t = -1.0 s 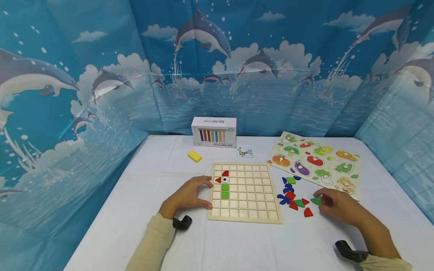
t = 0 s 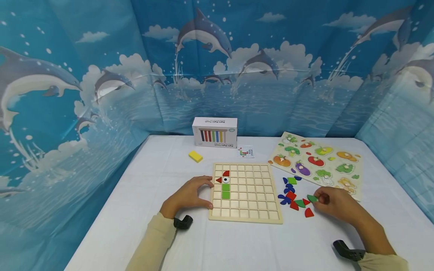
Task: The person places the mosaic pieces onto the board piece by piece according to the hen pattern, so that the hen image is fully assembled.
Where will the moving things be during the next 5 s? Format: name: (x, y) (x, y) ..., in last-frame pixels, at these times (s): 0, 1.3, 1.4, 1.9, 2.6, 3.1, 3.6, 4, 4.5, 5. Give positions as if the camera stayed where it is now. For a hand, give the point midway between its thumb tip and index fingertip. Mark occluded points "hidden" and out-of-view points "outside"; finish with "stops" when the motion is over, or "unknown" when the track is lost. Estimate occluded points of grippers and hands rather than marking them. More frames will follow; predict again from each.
dark green quarter-circle tile: (312, 199) (239, 190) (234, 194) (226, 203) stops
right hand: (319, 203) (248, 192) (243, 195) (234, 205) (234, 205) (234, 206) (248, 204) (284, 188) (302, 183) (303, 184)

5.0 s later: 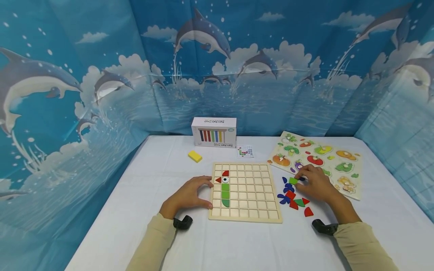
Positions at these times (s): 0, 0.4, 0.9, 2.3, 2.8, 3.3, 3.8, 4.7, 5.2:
light green square tile: (293, 181) (293, 180) (277, 182) (235, 203) stops
right hand: (302, 183) (301, 183) (286, 185) (243, 205) (244, 204) (273, 194) (306, 204) stops

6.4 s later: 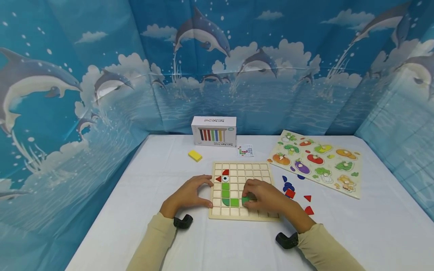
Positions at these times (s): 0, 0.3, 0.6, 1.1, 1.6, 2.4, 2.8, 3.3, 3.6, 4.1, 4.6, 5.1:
red quarter-circle tile: (309, 211) (309, 211) (309, 211) (309, 211) (309, 211) (308, 210) (304, 204) stops
right hand: (250, 201) (248, 203) (248, 203) (248, 203) (279, 196) (313, 212) (309, 206) (299, 196) (300, 197) (308, 198) (312, 201) (312, 201)

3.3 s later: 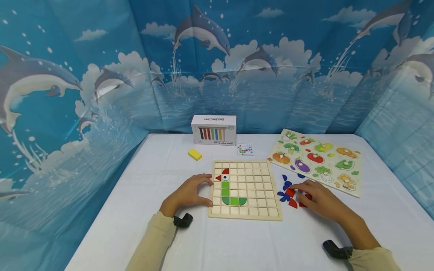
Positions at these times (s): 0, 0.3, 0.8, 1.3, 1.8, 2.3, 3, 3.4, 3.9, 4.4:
red triangle tile: (309, 196) (309, 196) (309, 195) (310, 198) (307, 199) (307, 200) (302, 197) (275, 198) (240, 206) (235, 210)
right hand: (299, 195) (299, 196) (308, 197) (312, 200) (311, 200) (310, 203) (307, 199) (283, 200) (246, 207) (241, 210)

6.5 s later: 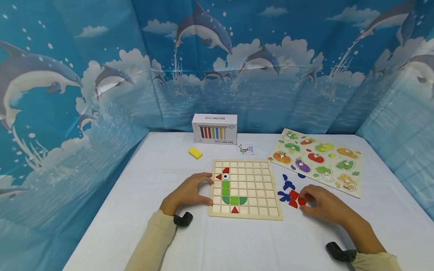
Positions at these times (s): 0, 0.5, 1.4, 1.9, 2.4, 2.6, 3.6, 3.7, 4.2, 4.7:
red quarter-circle tile: (302, 201) (303, 200) (294, 194) (259, 187) (236, 189) stops
right hand: (305, 205) (309, 204) (300, 198) (267, 190) (244, 191) (243, 192) (253, 187) (262, 186) (299, 195) (302, 196)

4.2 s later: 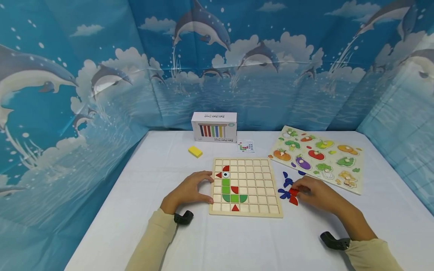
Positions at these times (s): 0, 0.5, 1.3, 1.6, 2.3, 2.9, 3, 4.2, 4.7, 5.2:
red square tile: (294, 192) (296, 191) (293, 189) (281, 186) (245, 188) stops
right hand: (300, 192) (303, 193) (300, 192) (289, 188) (253, 189) (251, 190) (252, 191) (250, 192) (263, 186) (296, 199)

